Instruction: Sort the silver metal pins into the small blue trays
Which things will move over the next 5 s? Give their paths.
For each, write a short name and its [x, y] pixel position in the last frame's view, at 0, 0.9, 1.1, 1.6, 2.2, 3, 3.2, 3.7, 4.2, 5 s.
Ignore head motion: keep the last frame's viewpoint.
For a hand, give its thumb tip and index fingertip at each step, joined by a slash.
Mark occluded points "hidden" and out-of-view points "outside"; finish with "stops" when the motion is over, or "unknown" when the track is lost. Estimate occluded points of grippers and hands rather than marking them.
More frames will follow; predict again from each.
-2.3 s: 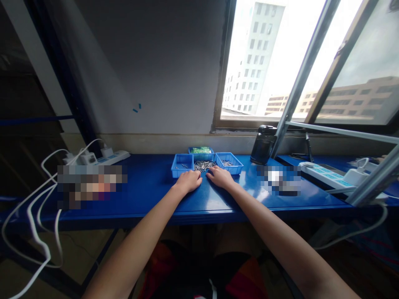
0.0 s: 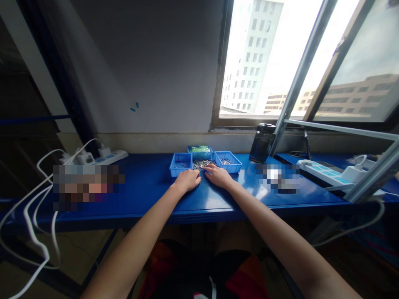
right hand: [206, 173]/[202, 167] [205, 173]/[204, 169] [205, 173]/[205, 169] [206, 173]/[205, 172] [207, 172]/[207, 173] [205, 172]/[207, 174] [205, 172]/[207, 174] [207, 171]/[207, 172] [204, 174]/[201, 177] [207, 175]/[204, 175]

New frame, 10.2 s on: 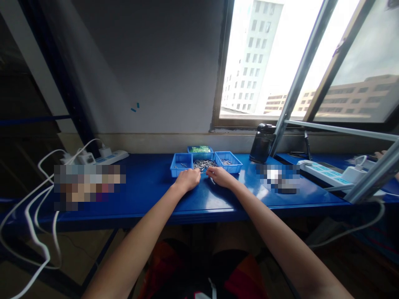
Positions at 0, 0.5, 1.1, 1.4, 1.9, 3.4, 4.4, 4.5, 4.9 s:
right hand: [208, 172]/[207, 177] [207, 177]/[206, 177] [207, 172]/[207, 176] [208, 171]/[207, 176] [211, 167]/[210, 167] [209, 173]/[209, 176] [206, 174]/[205, 175] stops

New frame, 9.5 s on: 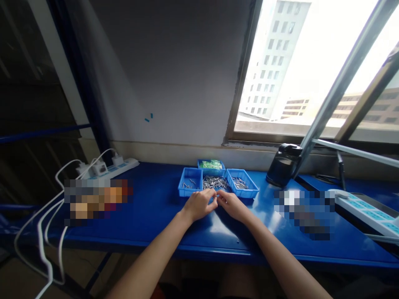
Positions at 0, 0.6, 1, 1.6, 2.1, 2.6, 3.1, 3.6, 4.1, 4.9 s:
silver metal pin: [217, 194] [215, 199] [214, 198] [214, 199] [215, 196] [219, 198] [215, 199] [216, 199] [215, 200] [213, 205]
left hand: [215, 200]/[216, 199] [214, 202]/[211, 202] [210, 201]/[209, 201] [212, 200]/[210, 202] [213, 197]/[211, 199] [217, 202]/[219, 200] [213, 200]/[212, 201] [215, 202]/[210, 201] [214, 203]/[209, 202] [210, 207]/[209, 207]
right hand: [217, 198]/[216, 201] [217, 199]/[217, 202] [218, 197]/[219, 201] [218, 201]/[220, 202] [218, 197]/[218, 203] [219, 197]/[220, 205] [218, 200]/[217, 202] [219, 197]/[219, 202] [218, 199]/[217, 201] [219, 206]/[218, 208]

